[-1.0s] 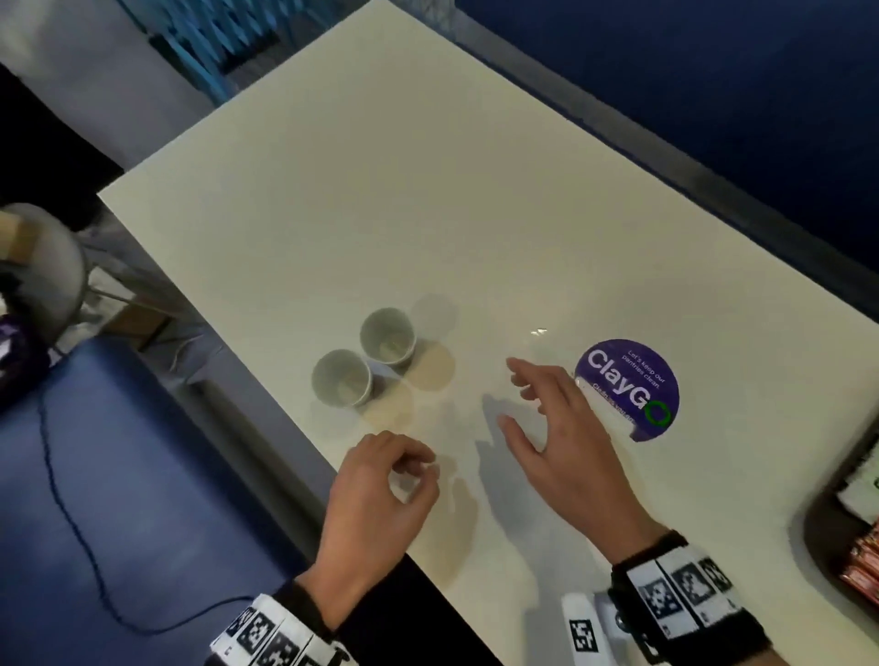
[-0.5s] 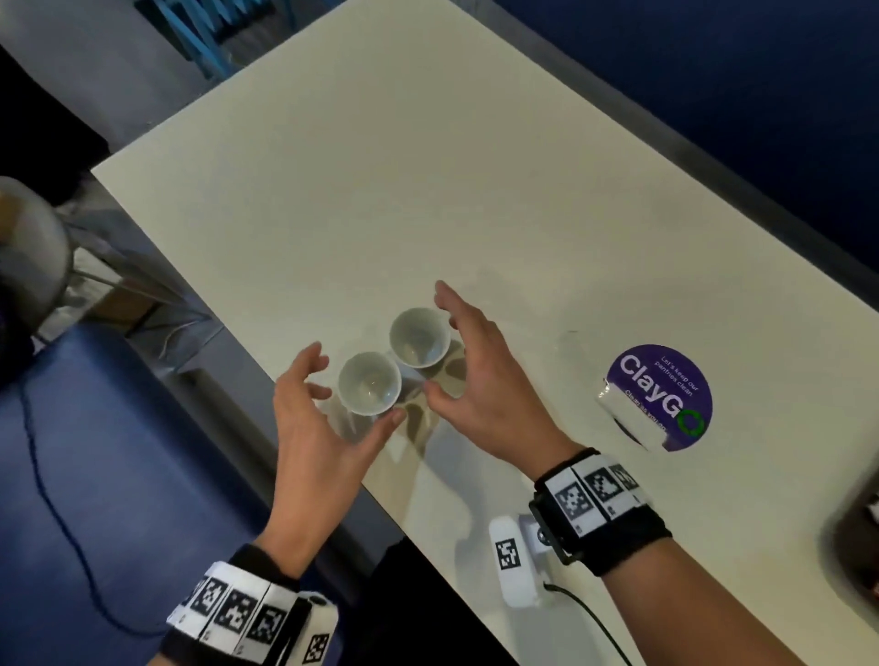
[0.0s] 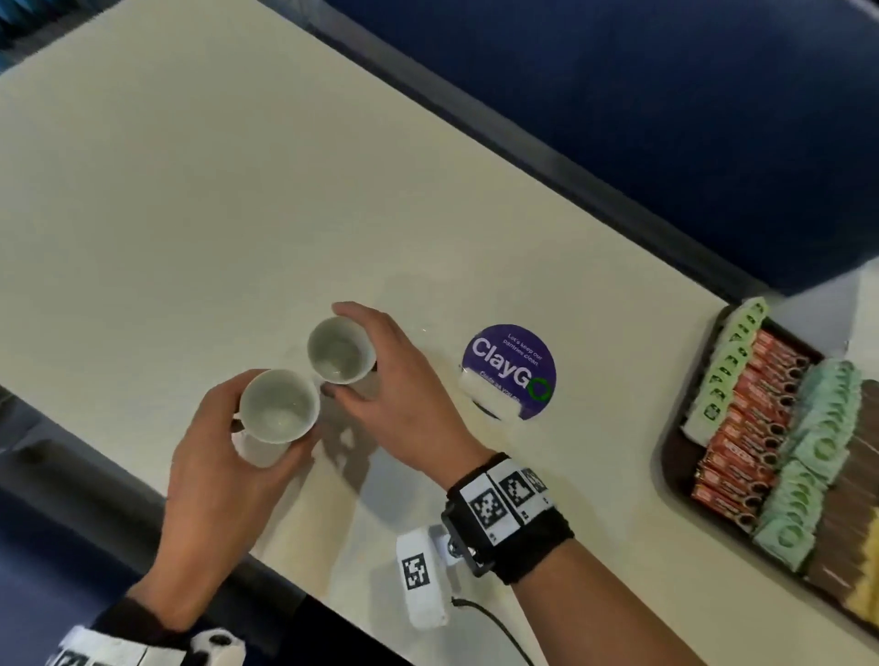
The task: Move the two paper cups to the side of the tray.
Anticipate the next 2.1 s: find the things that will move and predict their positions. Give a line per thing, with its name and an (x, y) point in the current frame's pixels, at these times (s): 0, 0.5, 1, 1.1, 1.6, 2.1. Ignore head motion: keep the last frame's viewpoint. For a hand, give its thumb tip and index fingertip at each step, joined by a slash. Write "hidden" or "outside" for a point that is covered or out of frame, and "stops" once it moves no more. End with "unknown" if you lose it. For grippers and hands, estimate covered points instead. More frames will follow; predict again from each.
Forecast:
white paper cup: (279, 406) (620, 410) (666, 413) stops
white paper cup: (341, 350) (684, 352) (695, 359) stops
left hand: (325, 433)/(281, 380) (632, 443)/(629, 386) (681, 444)/(677, 395) (679, 444)/(674, 392) (671, 444)/(665, 392) (673, 443)/(673, 393)
right hand: (328, 386)/(340, 308) (657, 376)/(693, 321) (679, 383)/(706, 327) stops

